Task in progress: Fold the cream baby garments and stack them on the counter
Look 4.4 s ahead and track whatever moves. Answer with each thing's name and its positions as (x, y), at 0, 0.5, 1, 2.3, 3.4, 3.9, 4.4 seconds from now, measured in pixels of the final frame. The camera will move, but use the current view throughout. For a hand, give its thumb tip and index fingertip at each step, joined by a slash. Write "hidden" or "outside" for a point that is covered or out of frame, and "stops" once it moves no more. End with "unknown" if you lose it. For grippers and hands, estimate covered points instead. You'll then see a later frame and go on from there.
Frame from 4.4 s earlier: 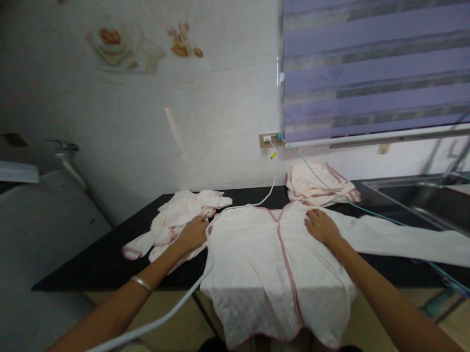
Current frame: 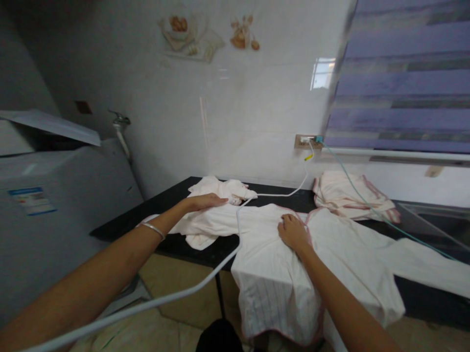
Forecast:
left hand: (229, 204)/(221, 213) (201, 218)/(200, 221) (185, 207)/(181, 214) (139, 208)/(139, 208) unknown
right hand: (281, 224)/(281, 219) (281, 225)/(281, 220) (281, 225)/(281, 220) (281, 224)/(282, 220) (281, 224)/(282, 219) (278, 225)/(280, 219) (304, 204)/(295, 206)

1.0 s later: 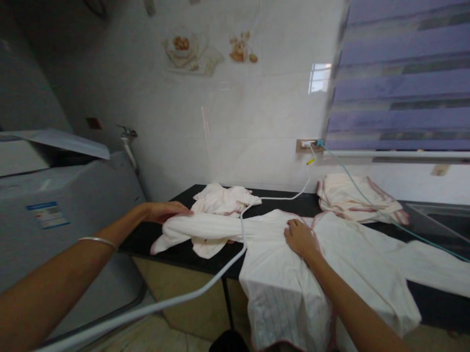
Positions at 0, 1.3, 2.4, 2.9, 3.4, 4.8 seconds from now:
left hand: (194, 216)/(190, 222) (151, 218)/(150, 218) unknown
right hand: (288, 230)/(288, 225) (288, 230)/(288, 225) (288, 229)/(288, 224) (285, 230)/(287, 224) (310, 208)/(300, 211) (367, 222)/(362, 226)

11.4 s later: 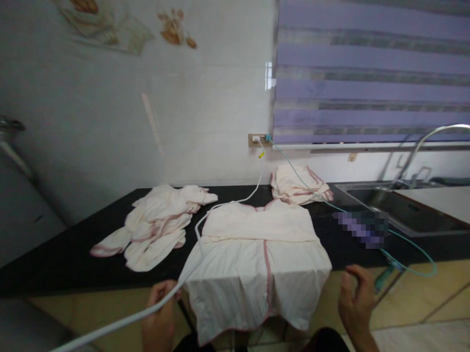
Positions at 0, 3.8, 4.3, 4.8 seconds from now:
cream baby shirt with pink trim: (258, 256) (254, 265) (257, 239) (258, 247)
left hand: (177, 280)/(178, 283) (170, 236)/(169, 246) unknown
right hand: (342, 275)/(346, 265) (349, 235)/(339, 238) (307, 200)/(307, 201) (306, 209)/(310, 209)

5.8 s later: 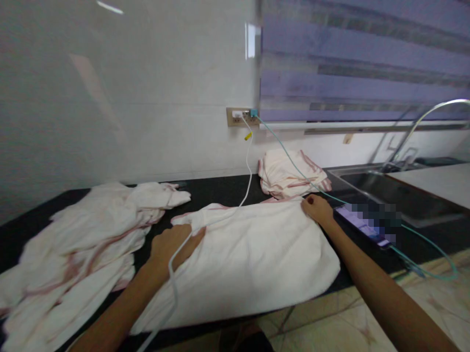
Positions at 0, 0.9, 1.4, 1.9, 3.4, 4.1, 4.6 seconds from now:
cream baby shirt with pink trim: (246, 260) (245, 251) (255, 245) (265, 245) (267, 253) (269, 263) (273, 275)
right hand: (303, 202)/(306, 204) (242, 260)/(239, 237) (222, 265)/(217, 239) (239, 271)/(224, 250) (302, 235)/(292, 223) (251, 322)/(245, 272) (286, 326)/(258, 306)

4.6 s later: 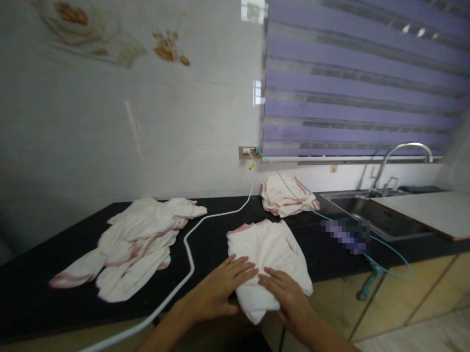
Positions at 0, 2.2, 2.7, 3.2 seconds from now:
cream baby shirt with pink trim: (268, 264) (255, 214) (277, 189) (282, 195)
right hand: (277, 302)/(257, 284) (276, 195)/(274, 191) (299, 172)/(298, 171) (297, 176)/(298, 173)

